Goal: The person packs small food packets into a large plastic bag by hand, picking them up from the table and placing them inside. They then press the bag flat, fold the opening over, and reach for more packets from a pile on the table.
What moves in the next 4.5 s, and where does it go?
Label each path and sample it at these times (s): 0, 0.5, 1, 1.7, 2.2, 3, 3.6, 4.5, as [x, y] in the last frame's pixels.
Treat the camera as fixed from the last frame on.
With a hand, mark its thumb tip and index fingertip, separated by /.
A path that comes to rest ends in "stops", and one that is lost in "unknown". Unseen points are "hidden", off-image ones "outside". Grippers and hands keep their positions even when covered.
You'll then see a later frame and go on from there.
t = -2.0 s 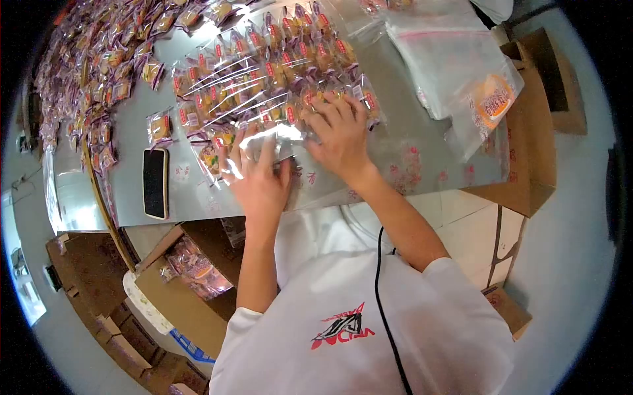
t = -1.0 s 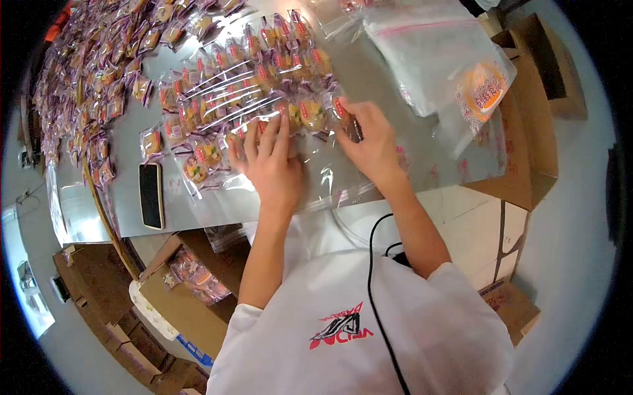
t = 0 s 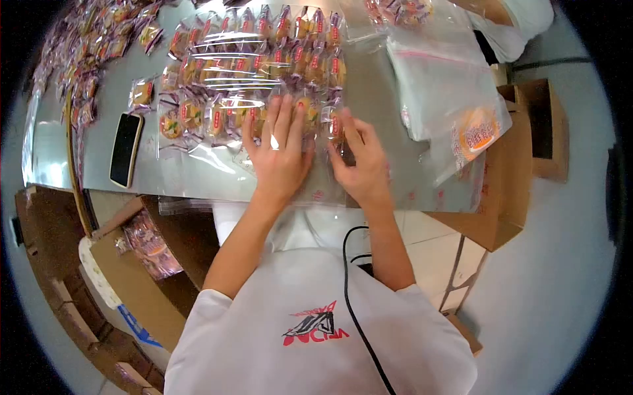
left hand: [304, 138]/[303, 104] [310, 133]/[307, 104] [322, 145]/[318, 114] [236, 159]/[234, 137] [229, 145]/[217, 133] [253, 139]/[245, 112] [255, 142]/[245, 116] [257, 142]/[246, 118]
right hand: [333, 149]/[336, 112] [322, 133]/[332, 107] [338, 141]/[336, 118] [253, 189]/[240, 156] [258, 143]/[244, 113] [284, 137]/[286, 105] [297, 157]/[296, 131] [279, 139]/[274, 123]

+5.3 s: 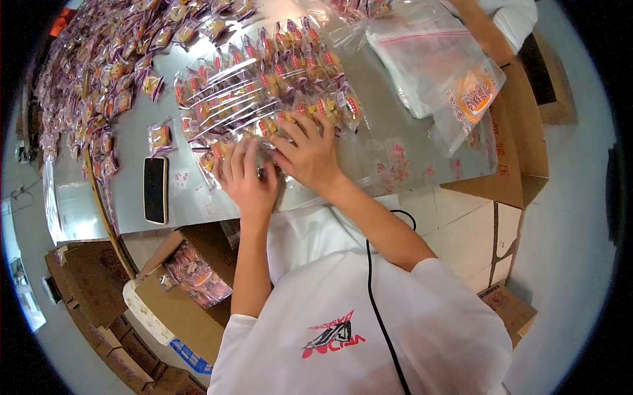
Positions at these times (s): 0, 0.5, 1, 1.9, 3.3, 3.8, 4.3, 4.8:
large clear plastic bag filled with rows of snack packets: [265, 101] [266, 100] [264, 101] [264, 105] [239, 113] [235, 113] [245, 108] [254, 103]
small purple-edged cake packet: hidden hidden hidden hidden hidden [188, 38] [255, 88] [270, 184]
left hand: [264, 160]/[256, 141] [264, 159]/[249, 144] [263, 160]/[256, 142] [265, 161]/[255, 143] [265, 163]/[254, 145] [262, 160]/[254, 143] [265, 162]/[255, 144] [260, 161]/[241, 141]
right hand: [276, 153]/[273, 137] [281, 173]/[272, 159] [307, 145]/[301, 125] [270, 157]/[259, 134] [202, 38]/[194, 13] [191, 48]/[189, 26] [268, 114]/[243, 74] [283, 203]/[265, 173]

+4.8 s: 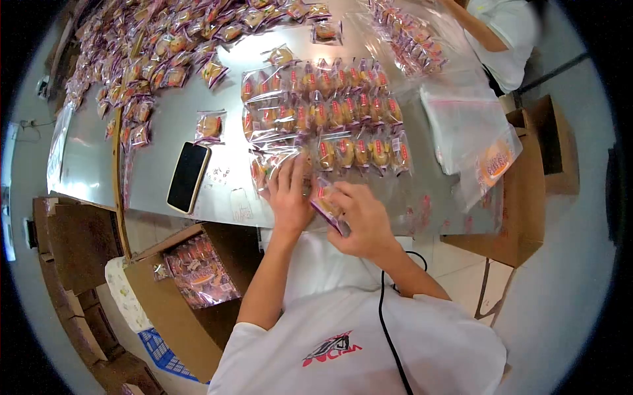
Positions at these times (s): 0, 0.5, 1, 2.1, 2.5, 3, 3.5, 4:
small purple-edged cake packet: [328, 203] [339, 199] [338, 189] [324, 180] [323, 176] [324, 186] [334, 210] [329, 199]
left hand: [311, 181]/[304, 157] [310, 178]/[301, 154] [309, 180]/[300, 159] [308, 178]/[293, 158] [306, 181]/[303, 167] [305, 183]/[299, 162] [321, 198]/[307, 165] [308, 193]/[310, 163]
right hand: [332, 223]/[331, 192] [346, 213]/[349, 182] [337, 208]/[337, 181] [326, 196]/[337, 185] [324, 193]/[329, 180] [319, 198]/[324, 175] [324, 217]/[329, 174] [332, 188]/[324, 158]

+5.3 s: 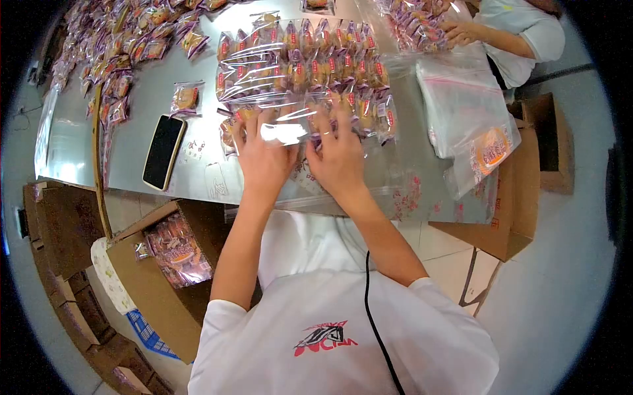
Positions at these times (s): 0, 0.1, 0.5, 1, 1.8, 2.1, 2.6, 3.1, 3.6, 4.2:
large clear plastic bag filled with rows of snack packets: [303, 89] [302, 89] [304, 87] [302, 88] [301, 88] [298, 90] [295, 91] [288, 84] stops
small purple-edged cake packet: hidden hidden hidden [323, 162] [312, 168] [302, 160] [297, 143] [291, 124] [288, 119] hidden
left hand: [294, 140]/[287, 107] [298, 138]/[286, 106] [294, 137]/[285, 106] [293, 135]/[287, 108] [291, 138]/[286, 113] [287, 142]/[280, 115] [276, 139]/[273, 116] [273, 130]/[260, 116] [286, 134]/[271, 113] [294, 129]/[280, 107]
right hand: [313, 141]/[316, 114] [316, 141]/[325, 109] [317, 147]/[321, 121] [316, 174]/[332, 139] [305, 192]/[318, 144] [304, 175]/[297, 147] [299, 159]/[299, 140] [289, 135]/[282, 112] [300, 133]/[293, 100] [311, 128]/[307, 102]

